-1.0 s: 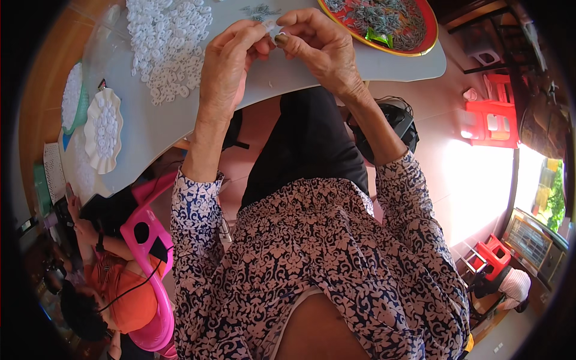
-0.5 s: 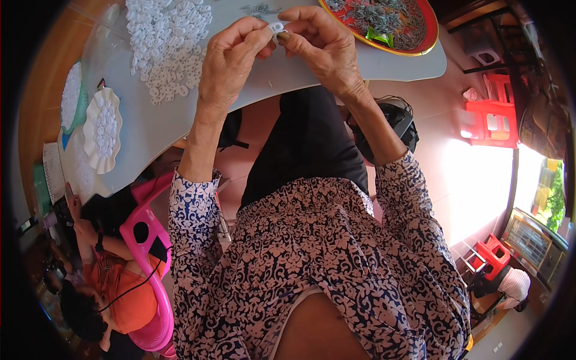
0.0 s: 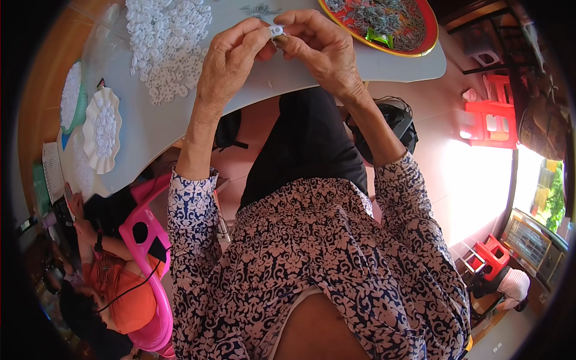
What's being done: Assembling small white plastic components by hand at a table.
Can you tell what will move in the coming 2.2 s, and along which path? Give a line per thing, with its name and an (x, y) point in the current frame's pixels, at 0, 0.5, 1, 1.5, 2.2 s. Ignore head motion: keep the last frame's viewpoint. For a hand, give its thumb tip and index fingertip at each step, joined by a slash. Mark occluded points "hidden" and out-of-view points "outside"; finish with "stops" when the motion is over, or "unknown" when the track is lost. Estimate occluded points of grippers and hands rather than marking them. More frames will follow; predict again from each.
small white plastic component: (276, 31) (276, 32) (275, 33) (273, 45) (278, 50)
left hand: (267, 29)/(271, 40) (267, 31)/(268, 38) (269, 34)/(267, 40) (261, 39)/(260, 48) (267, 46)/(267, 57)
right hand: (282, 38)/(278, 21) (282, 40)/(276, 22) (280, 42)/(275, 24) (268, 59)/(269, 35) (273, 60)/(281, 47)

